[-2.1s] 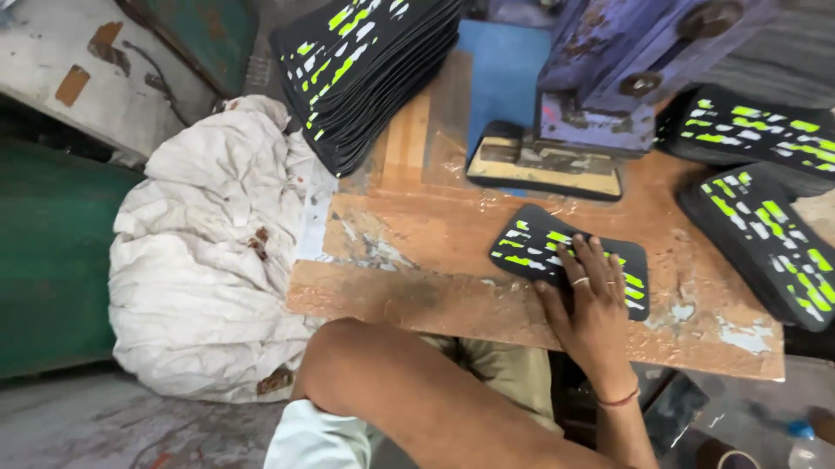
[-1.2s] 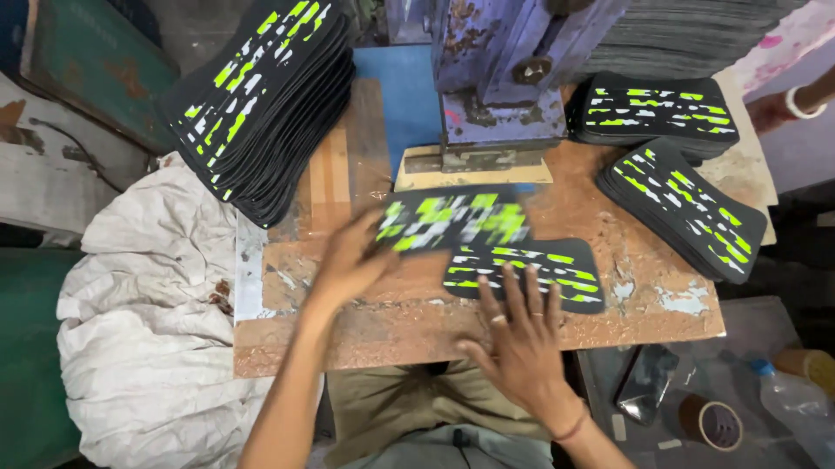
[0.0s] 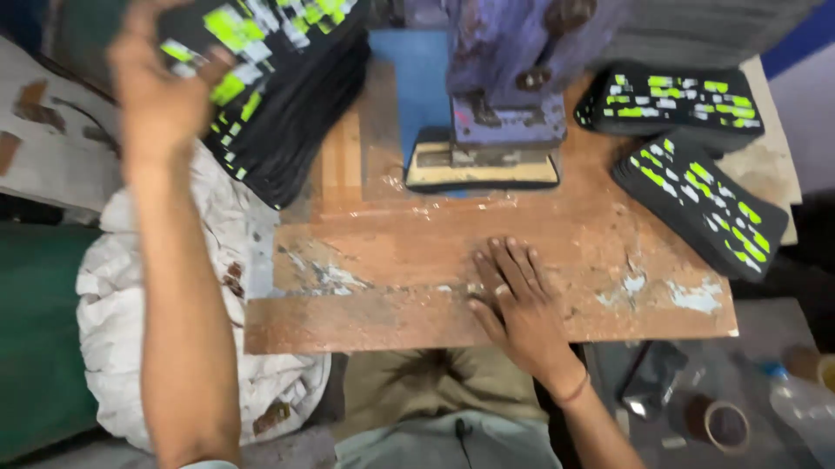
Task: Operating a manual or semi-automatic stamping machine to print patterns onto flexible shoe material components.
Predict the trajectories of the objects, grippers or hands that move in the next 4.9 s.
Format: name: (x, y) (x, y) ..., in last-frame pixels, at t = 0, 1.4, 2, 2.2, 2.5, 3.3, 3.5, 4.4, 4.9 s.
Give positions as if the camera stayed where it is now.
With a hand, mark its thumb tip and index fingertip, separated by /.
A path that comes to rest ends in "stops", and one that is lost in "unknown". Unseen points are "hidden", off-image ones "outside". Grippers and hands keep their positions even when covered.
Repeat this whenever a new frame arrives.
black shoe panel with green and white print: (261, 33) (272, 71) (272, 71) (272, 71) (272, 71) (272, 71) (272, 71) hidden hidden
black shoe panel with green and white print: (481, 169) (481, 169) (445, 220) (370, 291) (381, 288) (373, 279) (292, 157) (274, 75) (274, 75)
black shoe panel with green and white print: hidden (580, 258) (576, 260) (566, 207) (482, 168) (489, 165) stops
black shoe panel with green and white print: hidden (752, 171) (703, 186) (703, 186) (703, 186) (703, 186) (703, 186) (711, 163) (693, 173)
left hand: (222, 63)/(166, 2) (415, 200)/(389, 154) (381, 249)/(385, 216) (319, 318)/(320, 313) (333, 306)/(328, 313) (329, 288)/(332, 287) (252, 204)/(240, 190) (455, 376)/(478, 331) (378, 264)/(370, 225)
right hand: (474, 306)/(481, 256) (708, 216)/(731, 179) (498, 327)/(526, 270) (485, 264)/(514, 206) (434, 244)/(444, 187) (432, 236)/(439, 183) (459, 272)/(464, 221) (659, 211)/(742, 136) (651, 216)/(718, 149)

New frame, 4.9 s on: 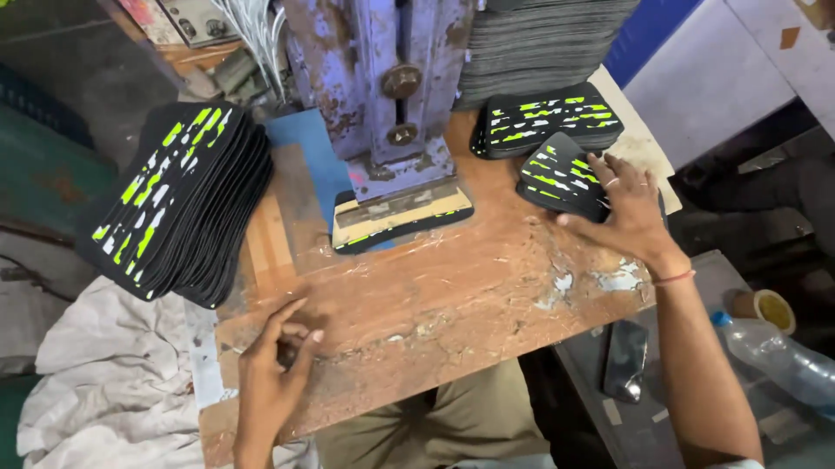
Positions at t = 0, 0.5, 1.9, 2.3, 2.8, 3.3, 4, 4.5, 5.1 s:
black shoe panel with green and white print: (402, 224) (402, 224) (402, 224) (394, 272) (348, 336) (347, 336) (315, 378) stops
black shoe panel with green and white print: (581, 180) (590, 186) (465, 285) stops
left hand: (320, 337)/(304, 300) (331, 331)/(317, 308) (352, 256)/(317, 220) (349, 320)/(333, 270) (298, 350)/(306, 343) (286, 335)/(306, 336) (389, 281)/(361, 238) (407, 279)/(380, 237) (260, 391)/(232, 359)
right hand: (561, 224)/(595, 154) (591, 200)/(594, 176) (451, 327)/(456, 293) (453, 326)/(457, 293) (451, 327)/(455, 294) (451, 325)/(453, 295) (449, 330)/(453, 296) (450, 330)/(454, 297) (530, 363)/(533, 364)

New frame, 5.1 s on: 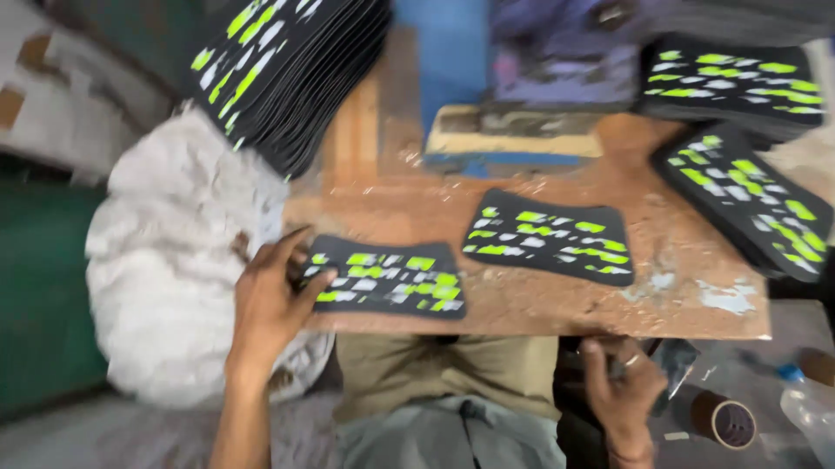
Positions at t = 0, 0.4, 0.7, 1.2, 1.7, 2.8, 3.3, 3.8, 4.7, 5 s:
black shoe panel with green and white print: (384, 278) (407, 255) (411, 258) (413, 255) outside (302, 16) stops
black shoe panel with green and white print: (549, 238) (549, 238) (549, 238) (549, 238) (560, 238) (527, 150) (531, 142) stops
black shoe panel with green and white print: (749, 198) (749, 198) (749, 198) (749, 198) (749, 198) (749, 198) (749, 198) (749, 198) (555, 249) (563, 245)
left hand: (330, 267)/(313, 228) (343, 248)/(336, 249) (345, 246)/(344, 246) (359, 267)/(342, 260) (233, 19)/outside (431, 163)/(440, 146) (387, 223)/(383, 218) (383, 224)/(386, 223) (395, 229)/(393, 222) (409, 190)/(387, 151)
right hand: (595, 341)/(598, 343) (602, 344)/(616, 348) (603, 340)/(614, 345) (606, 335)/(624, 342) (518, 309)/(539, 268) (452, 213)/(469, 160) (494, 298)/(507, 245) (580, 291)/(606, 247) (519, 286)/(555, 234) (521, 279)/(555, 230)

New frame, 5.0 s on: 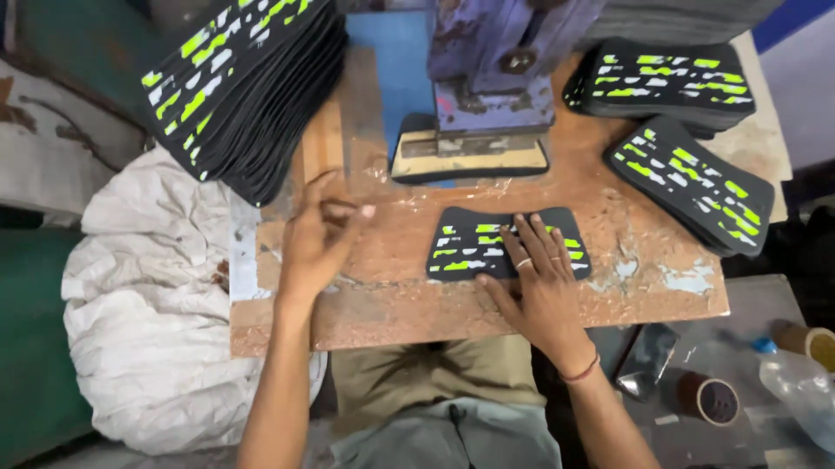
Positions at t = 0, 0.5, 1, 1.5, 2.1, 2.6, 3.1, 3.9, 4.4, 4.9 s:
black shoe panel with green and white print: (470, 155) (470, 155) (475, 165) (364, 276) (346, 265) (260, 147) (233, 65) stops
black shoe panel with green and white print: (509, 244) (509, 244) (509, 244) (472, 160) (463, 158) (463, 158) (463, 158) (463, 158) (383, 243) (361, 275)
black shoe panel with green and white print: (691, 182) (691, 182) (691, 182) (691, 182) (691, 182) (691, 182) (507, 260) (505, 250) (531, 250) (468, 172)
left hand: (364, 211)/(339, 175) (405, 185)/(396, 146) (416, 192)/(412, 165) (315, 288)/(308, 295) (298, 274)/(304, 260) (216, 197)/(198, 185) (314, 232)/(298, 203) (395, 192)/(362, 147) (328, 280)/(332, 245) (316, 288)/(317, 289)
right hand: (483, 284)/(508, 232) (467, 315)/(482, 257) (466, 328)/(481, 270) (434, 226)/(451, 168) (447, 295)/(453, 238) (546, 270)/(568, 231) (496, 299)/(509, 251) (484, 283)/(502, 238) (471, 319)/(493, 258) (416, 242)/(429, 182)

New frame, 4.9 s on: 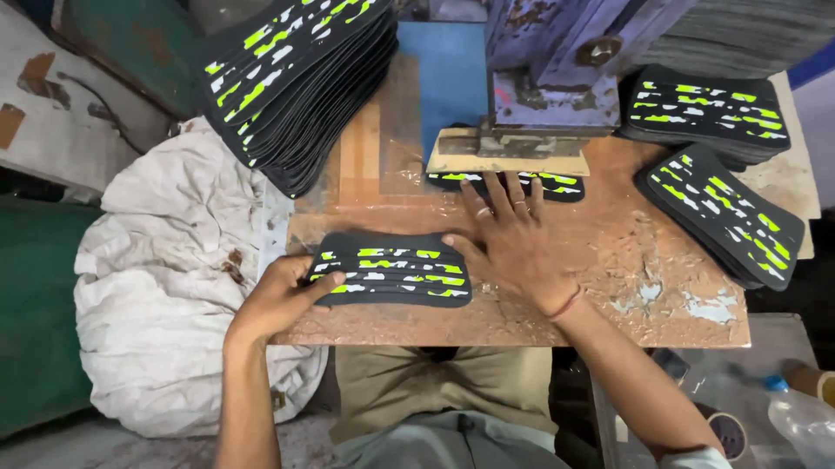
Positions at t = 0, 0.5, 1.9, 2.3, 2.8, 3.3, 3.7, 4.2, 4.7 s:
black shoe panel with green and white print: (390, 270) (388, 265) (293, 38) stops
black shoe panel with green and white print: (506, 175) (505, 162) (502, 154) (502, 154) (502, 154) (512, 157) (371, 258) (386, 266) (380, 258)
black shoe panel with green and white print: (724, 214) (724, 214) (721, 199) (608, 225) (596, 245) (555, 245) (581, 212) (502, 167) (516, 162)
left hand: (341, 279)/(341, 281) (341, 272)/(344, 270) (357, 227)/(343, 191) (390, 237)/(381, 207) (388, 229)/(374, 195) (443, 176)/(428, 134) (316, 288)/(324, 263) (336, 271)/(337, 270) (331, 273)/(329, 265)
right hand: (446, 241)/(465, 182) (439, 228)/(456, 172) (663, 226)/(709, 191) (584, 255)/(616, 215) (571, 268)/(573, 242) (514, 281)/(529, 248) (500, 268)/(540, 208) (432, 230)/(451, 173) (499, 255)/(511, 206)

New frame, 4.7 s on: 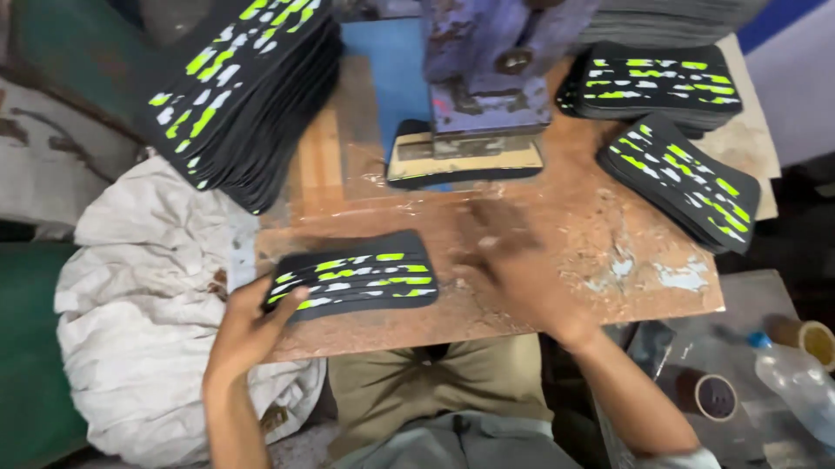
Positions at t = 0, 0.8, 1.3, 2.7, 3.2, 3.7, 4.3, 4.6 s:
black shoe panel with green and white print: (352, 276) (235, 69) (235, 69) (235, 69) (235, 69) (235, 69) hidden hidden
black shoe panel with green and white print: (466, 159) (466, 159) (466, 159) (371, 276) (371, 271) (335, 239) (232, 63) (232, 63)
black shoe panel with green and white print: (682, 180) (700, 177) (607, 225) (467, 166) stops
black shoe panel with green and white print: hidden hidden (697, 207) (697, 207) (697, 207) (697, 207) (696, 203) (531, 265)
left hand: (305, 296)/(303, 288) (243, 224)/(219, 208) (358, 263)/(348, 237) (324, 295)/(319, 298) (323, 297)/(323, 294) (270, 265)/(263, 269) (318, 244)/(307, 222) (364, 260)/(352, 235)
right hand: (470, 259)/(474, 209) (656, 199)/(741, 160) (606, 260)/(608, 233) (423, 239)/(436, 176) (448, 293)/(453, 235) (458, 303)/(460, 254) (645, 206)/(691, 181) (514, 280)/(525, 242)

